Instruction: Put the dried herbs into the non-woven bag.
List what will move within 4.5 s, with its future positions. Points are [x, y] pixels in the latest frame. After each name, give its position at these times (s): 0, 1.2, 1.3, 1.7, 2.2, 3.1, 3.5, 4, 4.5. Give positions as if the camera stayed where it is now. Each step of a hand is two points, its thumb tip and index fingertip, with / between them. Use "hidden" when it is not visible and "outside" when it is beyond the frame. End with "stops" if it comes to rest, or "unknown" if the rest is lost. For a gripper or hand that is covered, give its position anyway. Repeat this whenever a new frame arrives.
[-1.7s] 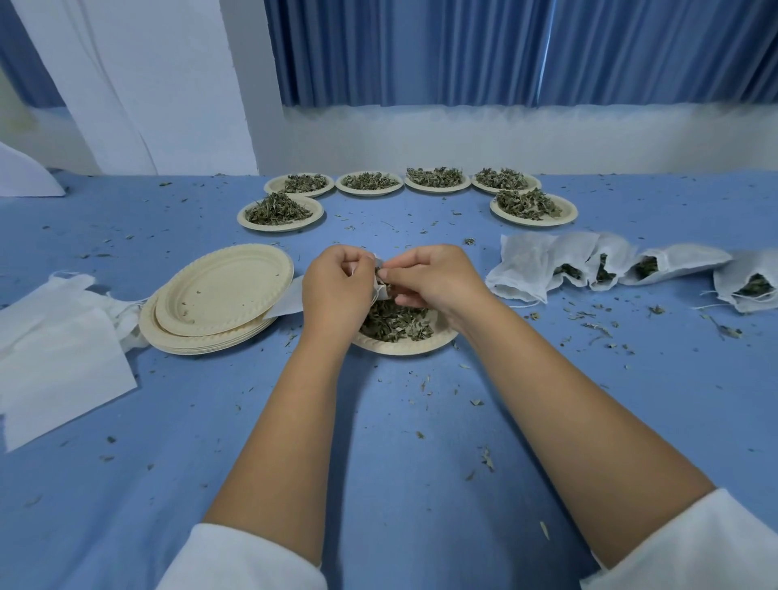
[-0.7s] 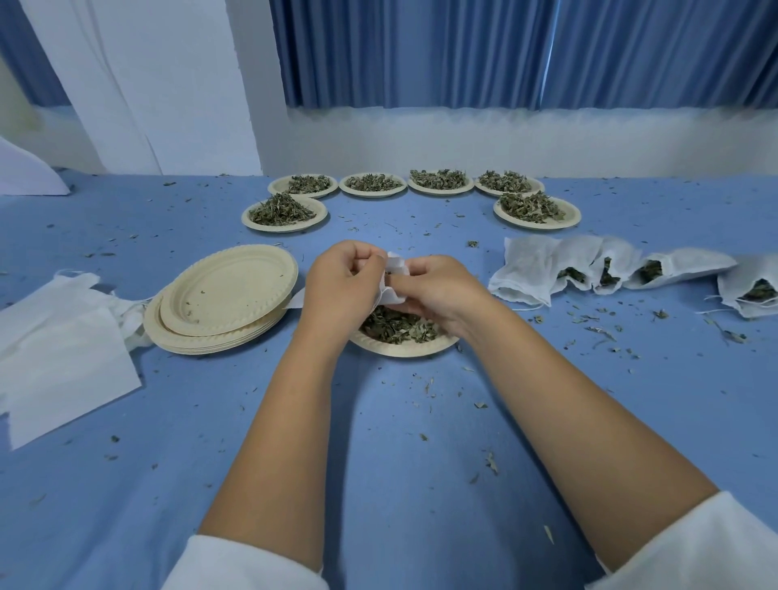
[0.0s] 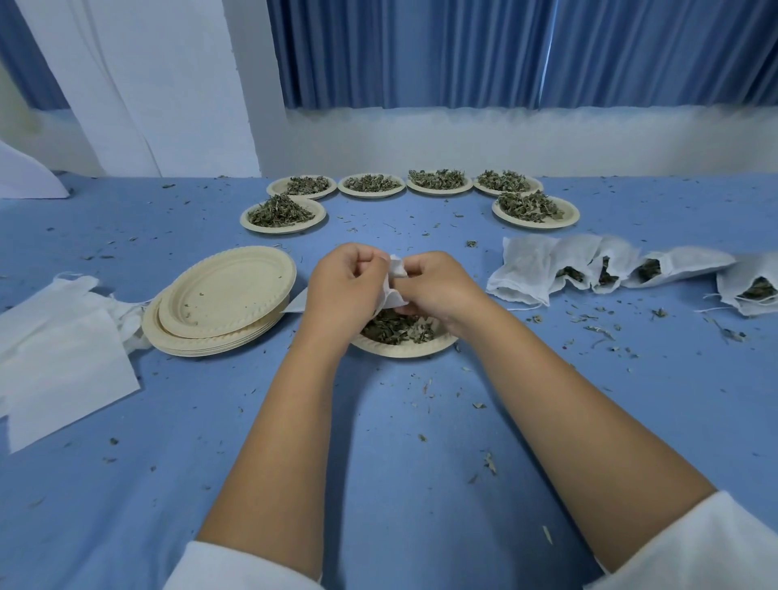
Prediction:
white non-woven bag: [389, 283] [362, 271] [361, 270] [362, 273] [366, 274] [367, 273] [368, 274] [368, 272] [375, 276]
clump of dried herbs: [408, 328] [408, 328] [408, 328] [393, 325] [402, 319] [406, 305] [410, 301] [415, 266] [405, 252]
left hand: [378, 260]/[390, 261] [330, 246]/[336, 247] [329, 245]/[335, 248] [330, 245]/[338, 248] [336, 246]/[341, 248] [337, 245]/[343, 249] [339, 246]/[342, 248] [336, 247]/[343, 247] [353, 247]/[353, 254]
right hand: [386, 287]/[380, 290] [378, 303]/[379, 303] [395, 277]/[388, 280] [389, 301]/[368, 310] [399, 339]/[392, 308] [392, 319]/[392, 284] [405, 309]/[400, 288] [407, 270]/[408, 257] [395, 259]/[399, 245]

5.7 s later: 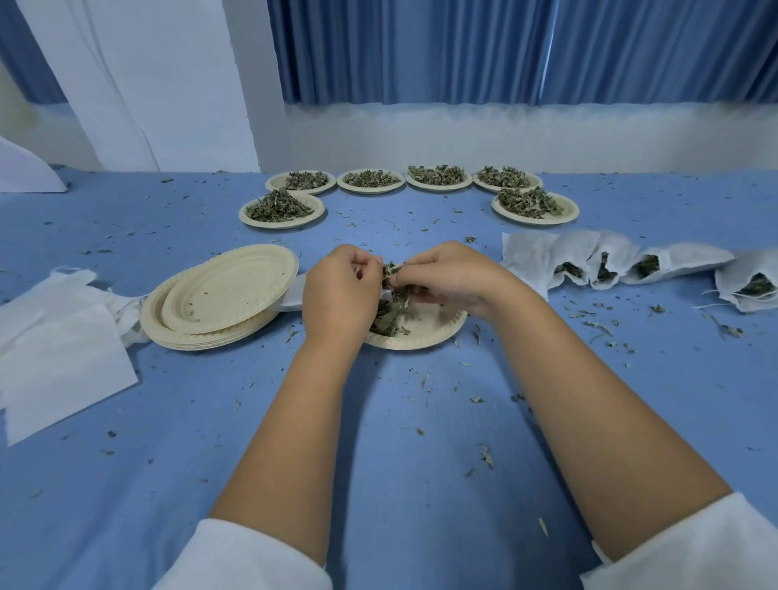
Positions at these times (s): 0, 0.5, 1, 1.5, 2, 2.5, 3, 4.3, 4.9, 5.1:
white non-woven bag: [295, 291] [296, 291] [294, 293] [379, 289] [390, 281] [383, 277] [379, 276] [397, 277] [374, 268] [371, 267]
left hand: [372, 251]/[372, 261] [373, 253]/[374, 262] [369, 251]/[372, 262] [367, 244]/[371, 254] [379, 254]/[383, 263] [369, 245]/[373, 253] [361, 245]/[366, 253] [388, 250]/[393, 258] [350, 237]/[354, 246] [343, 237]/[347, 244]
right hand: [389, 282]/[393, 288] [387, 279]/[391, 274] [395, 264]/[382, 259] [377, 274]/[374, 277] [381, 274]/[389, 282] [381, 279]/[384, 277] [399, 268]/[394, 266] [377, 291]/[382, 285] [397, 264]/[386, 266] [396, 287]/[381, 283]

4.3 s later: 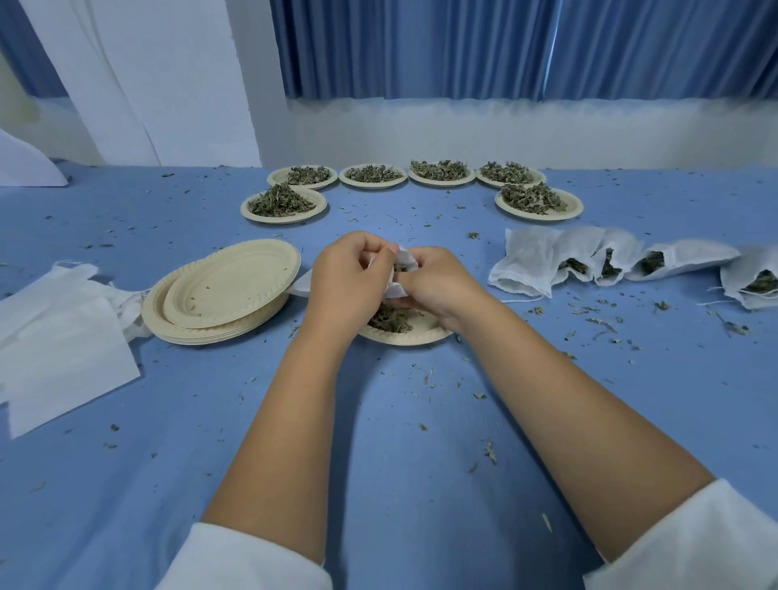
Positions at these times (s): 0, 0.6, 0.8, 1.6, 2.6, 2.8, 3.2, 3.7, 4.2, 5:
white non-woven bag: [400, 273] [378, 263] [374, 262] [365, 256] [369, 257] [371, 257] [371, 259] [371, 258] [378, 263] [367, 268]
clump of dried herbs: [389, 319] [389, 319] [389, 319] [386, 338] [398, 337] [395, 337] [395, 337] [397, 333] [418, 236] [389, 260]
left hand: [391, 244]/[397, 253] [354, 232]/[358, 241] [346, 231]/[350, 239] [333, 228]/[339, 237] [339, 228]/[345, 237] [339, 229]/[346, 237] [341, 229]/[346, 237] [341, 230]/[346, 238] [353, 232]/[356, 242] [351, 235]/[358, 243]
right hand: [380, 286]/[385, 280] [400, 259]/[390, 261] [399, 283]/[384, 278] [379, 345]/[361, 329] [423, 297]/[388, 318] [404, 334]/[375, 314] [399, 357]/[365, 336] [389, 346]/[373, 344] [401, 243]/[397, 225] [376, 266]/[368, 251]

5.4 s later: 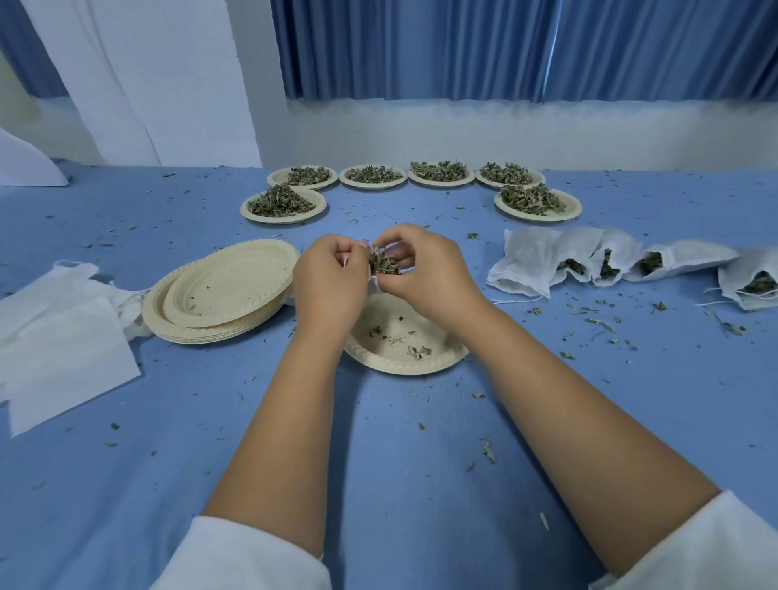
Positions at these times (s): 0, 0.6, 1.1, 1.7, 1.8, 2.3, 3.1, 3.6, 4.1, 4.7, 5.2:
white non-woven bag: [372, 268] [378, 278] [376, 271] [374, 267] [381, 268] [397, 272] [388, 261] [390, 272] [363, 263] [368, 261] [370, 261]
left hand: [358, 239]/[363, 247] [367, 242]/[371, 249] [363, 241]/[370, 248] [361, 235]/[367, 243] [365, 233]/[372, 241] [391, 242]/[398, 251] [370, 232]/[376, 241] [376, 237]/[383, 246] [337, 231]/[346, 240] stops
right hand: [379, 279]/[372, 251] [380, 287]/[374, 271] [383, 265]/[376, 258] [383, 265]/[379, 256] [380, 268]/[389, 255] [384, 279]/[378, 281] [379, 268]/[378, 264] [378, 281]/[384, 289] [371, 286]/[364, 320] [403, 349]/[386, 329] [396, 353]/[383, 353]

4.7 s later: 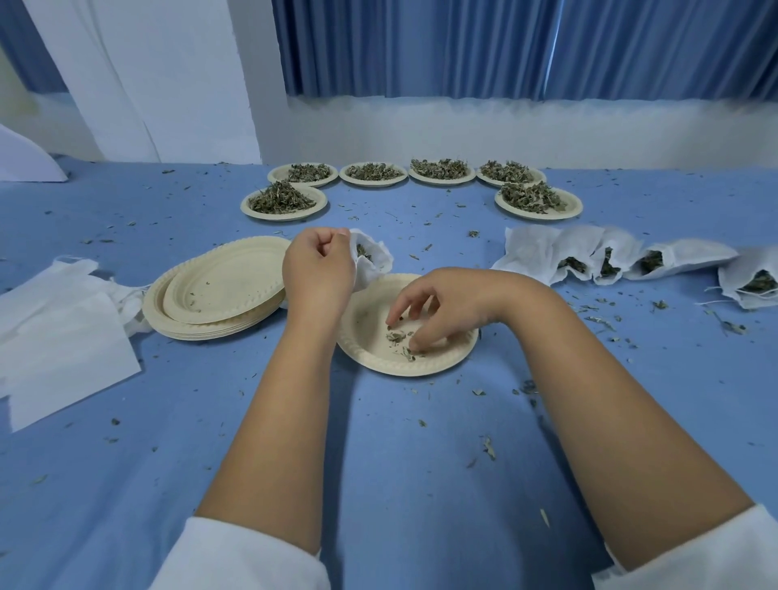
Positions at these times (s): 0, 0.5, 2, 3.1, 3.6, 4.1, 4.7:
white non-woven bag: [370, 258] [371, 258] [381, 263] [384, 266] [387, 266] [416, 277] [415, 270]
left hand: [336, 226]/[349, 238] [338, 228]/[350, 242] [357, 233]/[363, 244] [365, 233]/[370, 244] [368, 230]/[375, 240] [416, 246]/[422, 258] [405, 239]/[415, 251]
right hand: [404, 346]/[387, 326] [397, 351]/[384, 351] [405, 347]/[391, 337] [394, 261]/[401, 251] [394, 257]/[403, 247] [406, 275]/[403, 284] [404, 284]/[393, 272]

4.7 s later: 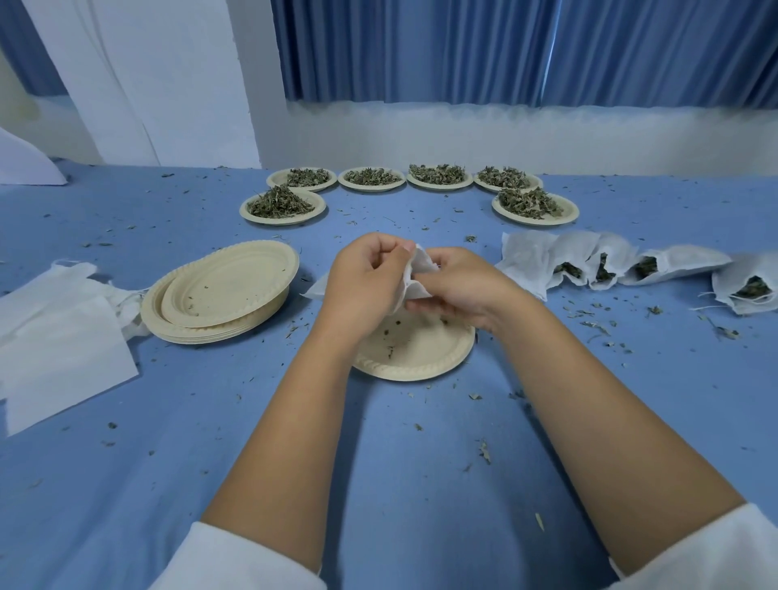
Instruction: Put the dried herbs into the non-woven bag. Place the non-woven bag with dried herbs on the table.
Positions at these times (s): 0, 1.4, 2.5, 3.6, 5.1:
white non-woven bag: [412, 275] [485, 246] [478, 238] stops
beige paper plate: [407, 335] [407, 335] [375, 301] [192, 293] [203, 293]
paper plate heaped with dried herbs: [282, 207] [282, 207] [282, 207] [282, 207] [334, 279]
left hand: [403, 244]/[412, 256] [372, 267]/[388, 264] [312, 262]/[310, 262] [247, 255]/[252, 237] [284, 245]/[293, 233]
right hand: [401, 289]/[391, 277] [477, 264]/[478, 247] [427, 289]/[418, 293] [285, 258]/[289, 269] [341, 316]/[357, 307]

